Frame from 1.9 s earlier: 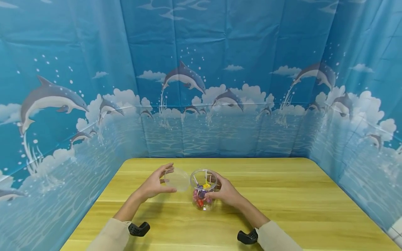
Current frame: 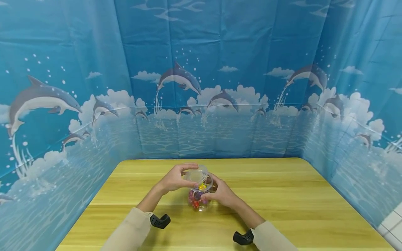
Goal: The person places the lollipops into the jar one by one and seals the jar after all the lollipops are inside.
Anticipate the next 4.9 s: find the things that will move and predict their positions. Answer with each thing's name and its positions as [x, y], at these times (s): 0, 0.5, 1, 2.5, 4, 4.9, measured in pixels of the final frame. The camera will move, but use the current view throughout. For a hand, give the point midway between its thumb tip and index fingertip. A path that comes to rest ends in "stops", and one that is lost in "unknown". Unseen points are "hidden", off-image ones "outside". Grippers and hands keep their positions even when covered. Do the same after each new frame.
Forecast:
left hand: [205, 175] [212, 179] [213, 181] [202, 176] [208, 177] [208, 177]

